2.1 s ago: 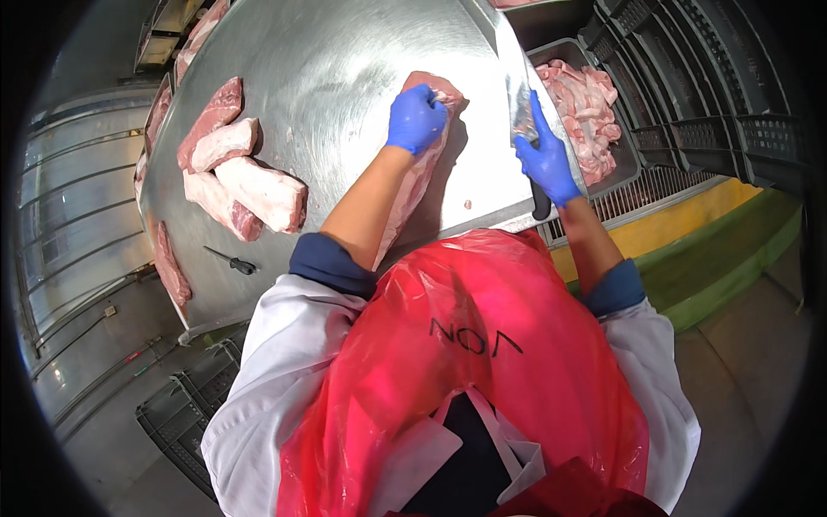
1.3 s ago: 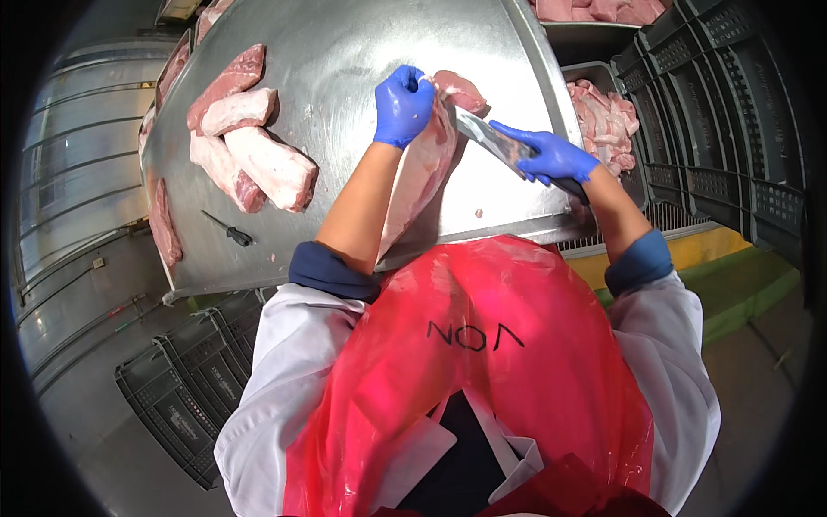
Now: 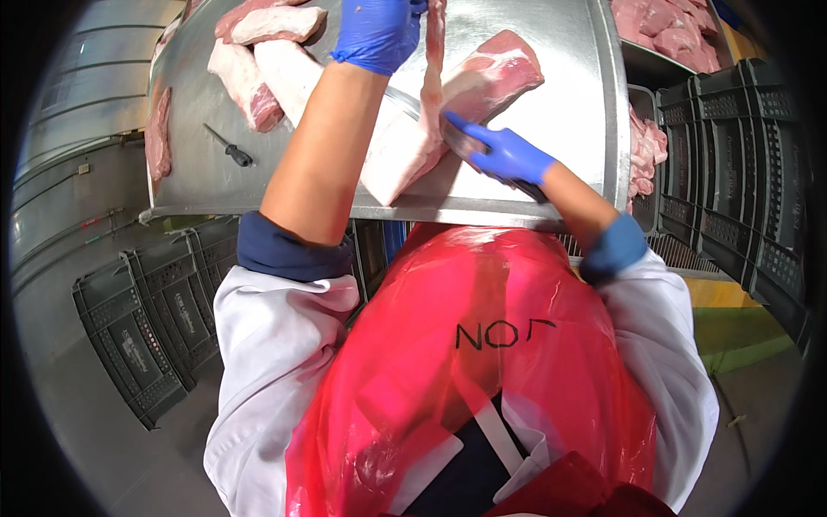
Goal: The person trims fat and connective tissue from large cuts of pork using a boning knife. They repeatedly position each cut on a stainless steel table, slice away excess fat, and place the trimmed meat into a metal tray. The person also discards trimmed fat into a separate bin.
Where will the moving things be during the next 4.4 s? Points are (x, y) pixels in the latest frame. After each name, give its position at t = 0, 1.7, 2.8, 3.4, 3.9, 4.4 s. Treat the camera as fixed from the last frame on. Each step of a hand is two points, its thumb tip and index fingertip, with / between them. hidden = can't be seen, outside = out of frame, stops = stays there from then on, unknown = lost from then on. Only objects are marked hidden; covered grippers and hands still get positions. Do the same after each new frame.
black-handled boning knife: (463, 142) (440, 182) (534, 120) (517, 163) (563, 114) (508, 109)
pink pork loin: (446, 116) (454, 112) (438, 111) (438, 111) (474, 99) (467, 102)
long strip of pork fat: (434, 58) (652, 90) hidden hidden hidden hidden
right hand: (479, 162)/(456, 126) (440, 200)/(428, 151) (532, 135)/(548, 91) (517, 180)/(527, 136) (551, 119)/(579, 87) (514, 129)/(505, 83)

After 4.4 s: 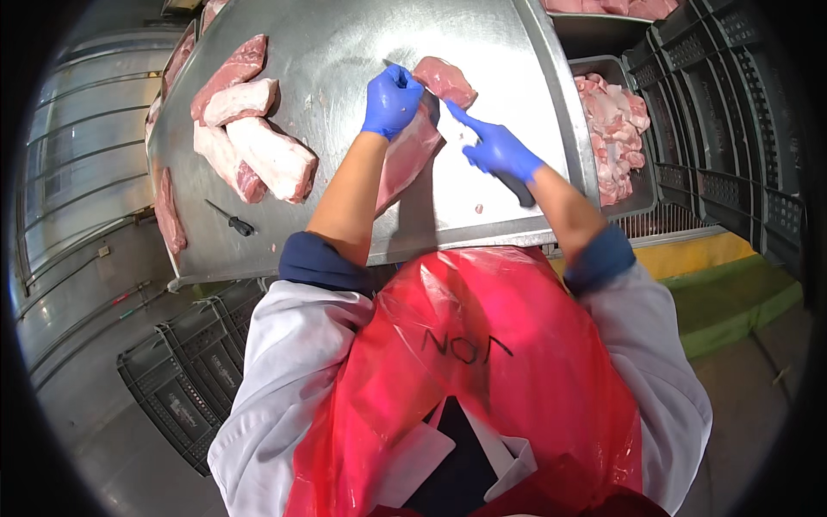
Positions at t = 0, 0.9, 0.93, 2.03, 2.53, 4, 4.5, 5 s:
black-handled boning knife: (459, 132) (442, 171) (452, 188) (427, 178) (396, 206) (342, 237) (439, 103) (471, 238)
pink pork loin: (413, 140) (397, 156) (397, 156) (393, 165) (357, 191) (375, 181) (382, 171) (404, 172)
wide strip of pork fat: hidden hidden hidden (402, 96) (352, 156) (314, 190) hidden hidden
left hand: (415, 84)/(411, 90) (365, 54)/(364, 59) (349, 59)/(347, 64) (389, 110)/(405, 91) (348, 121)/(364, 108) (257, 107)/(319, 31) (352, 215)/(328, 173) (388, 216)/(360, 196)
right hand: (469, 151)/(449, 107) (448, 189)/(436, 141) (465, 202)/(448, 153) (428, 188)/(418, 141) (403, 225)/(395, 184) (317, 236)/(317, 227) (438, 112)/(431, 68) (478, 272)/(471, 209)

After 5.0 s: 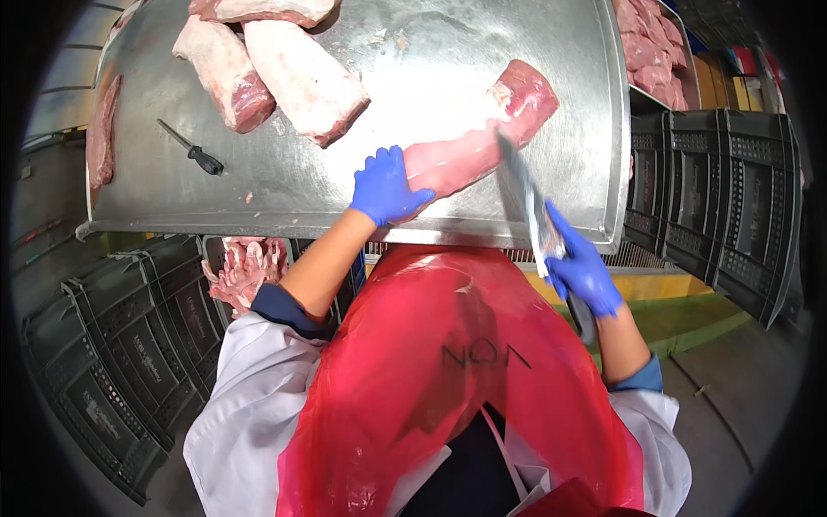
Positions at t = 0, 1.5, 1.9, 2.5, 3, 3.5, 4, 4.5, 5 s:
black-handled boning knife: (545, 235) (538, 239) (524, 134) (474, 134) (481, 204) (433, 186) (407, 236) (524, 117) (519, 103)
pink pork loin: (465, 153) (479, 167) (475, 158) (453, 155) (455, 157) (457, 158) (458, 147) (458, 147) (468, 133)
thin strip of pork fat: hidden hidden hidden hidden (431, 135) (405, 151) (379, 109) (681, 164) hidden
left hand: (430, 193)/(395, 162) (413, 36)/(406, 44) (473, 145)/(475, 123) (444, 120)/(450, 97) (440, 104)/(440, 91) (423, 114)/(427, 97) (419, 78)/(428, 47) (522, 58)/(506, 23) (475, 96)/(460, 98)
right hand: (551, 267)/(547, 209) (550, 256)/(539, 208) (529, 161)/(538, 117) (479, 146)/(473, 103) (488, 213)/(477, 167) (436, 192)/(428, 146) (420, 248)/(396, 203) (524, 122)/(535, 82) (518, 118)/(532, 81)

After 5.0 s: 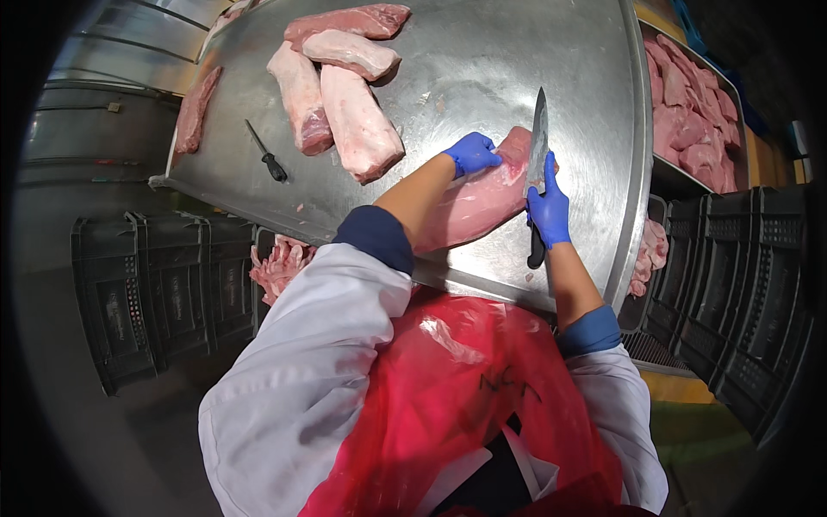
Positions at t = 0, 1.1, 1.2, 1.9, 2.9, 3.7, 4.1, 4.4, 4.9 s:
black-handled boning knife: (536, 174) (490, 228) (484, 240) (406, 263) (431, 274) (425, 244) (412, 334) (440, 272) (394, 328)
pink pork loin: (485, 196) (470, 206) (466, 208) (480, 200) stops
pink strip of pork trimming: hidden (483, 160) (475, 162) (278, 197) hidden hidden hidden hidden hidden
left hand: (498, 163)/(487, 164) (486, 156)/(486, 156) (480, 154)/(481, 153) (215, 175)/(216, 149) (265, 243)/(258, 234) (338, 217)/(332, 206) (343, 207)/(337, 192) (398, 213)/(402, 207) (344, 215)/(345, 210)
right hand: (533, 189)/(552, 154) (492, 229)/(493, 188) (488, 242)/(488, 200) (411, 270)/(394, 230) (443, 300)/(441, 261) (425, 259)/(438, 217) (415, 363)/(424, 313) (433, 295)/(456, 248) (400, 344)/(404, 298)

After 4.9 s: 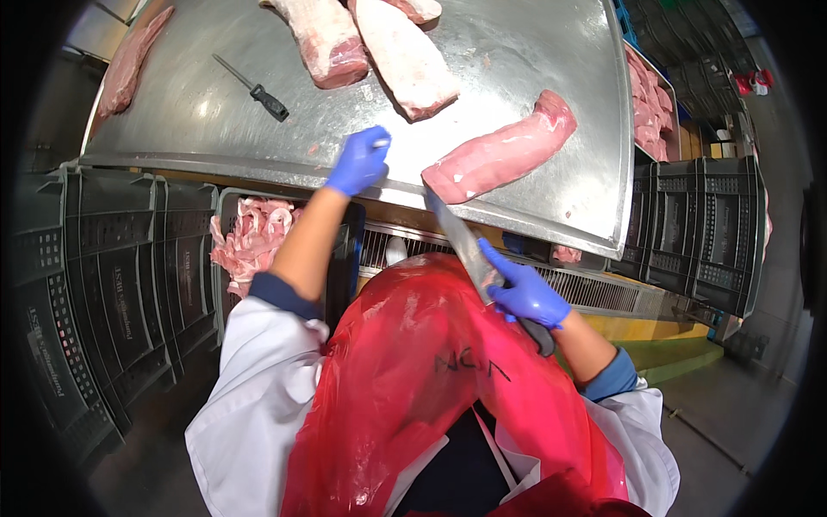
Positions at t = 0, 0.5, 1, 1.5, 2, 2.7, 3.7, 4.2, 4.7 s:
black-handled boning knife: (482, 271) (521, 153) (563, 238) (636, 222) (621, 222) (626, 232) (617, 215) (607, 194) (605, 203)
smooth half of pork loin: hidden hidden (460, 150) (722, 79) hidden hidden hidden hidden hidden
large fat-covered pork loin: (406, 58) (406, 58) (406, 58) (406, 58) (406, 58) (406, 58) (422, 81) (453, 111) (453, 111)
slim fat-capped pork loin: (413, 8) (413, 8) (413, 8) (413, 8) (413, 8) (413, 8) (413, 8) (428, 33) outside
left hand: (385, 155)/(384, 150) (487, 179)/(495, 144) (472, 126)/(467, 113) (681, 73)/(654, 43) (546, 141)/(529, 109) (533, 48)/(500, 14) (441, 119)/(387, 85) (472, 72)/(484, 50) outside
right hand: (497, 286)/(488, 237) (525, 180)/(535, 144) (562, 273)/(577, 237) (627, 245)/(649, 220) (616, 248)/(629, 225) (620, 254)/(634, 234) (618, 239)/(627, 215) (610, 221)/(613, 202) (607, 235)/(613, 219)

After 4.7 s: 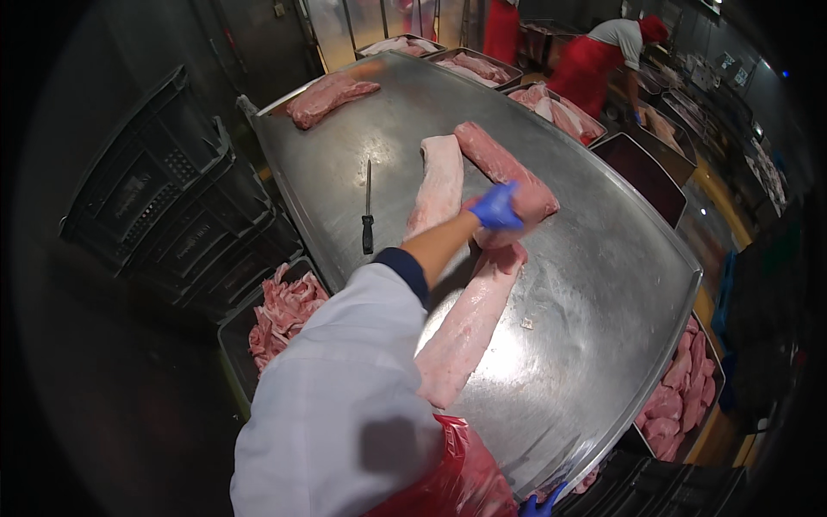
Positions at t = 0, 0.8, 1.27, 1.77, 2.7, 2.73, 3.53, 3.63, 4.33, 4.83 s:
black-handled boning knife: (553, 476) (548, 485) (560, 501) (569, 509) (588, 461) (591, 451) (613, 357) (605, 355) (550, 397) (493, 505)
large fat-covered pork loin: (472, 323) (477, 322) (506, 310) (567, 371) (551, 341) (553, 345) stops
slim fat-capped pork loin: (512, 215) (453, 202) stops
left hand: (532, 229)/(532, 206) (497, 303)/(488, 262) (515, 288)/(519, 277) (542, 382)/(576, 374) (571, 331)/(580, 297) (573, 339)/(586, 299) (595, 350)/(612, 323) (594, 348)/(609, 320) (598, 345)/(609, 315) (581, 354)/(589, 313)
right hand: (529, 500)/(552, 492) (532, 503)/(562, 489) outside/(568, 507) outside/(579, 512) (573, 472)/(601, 460) (578, 461)/(603, 447) (626, 337)/(634, 330) (613, 343)/(625, 334) (538, 406)/(566, 391) outside/(511, 503)

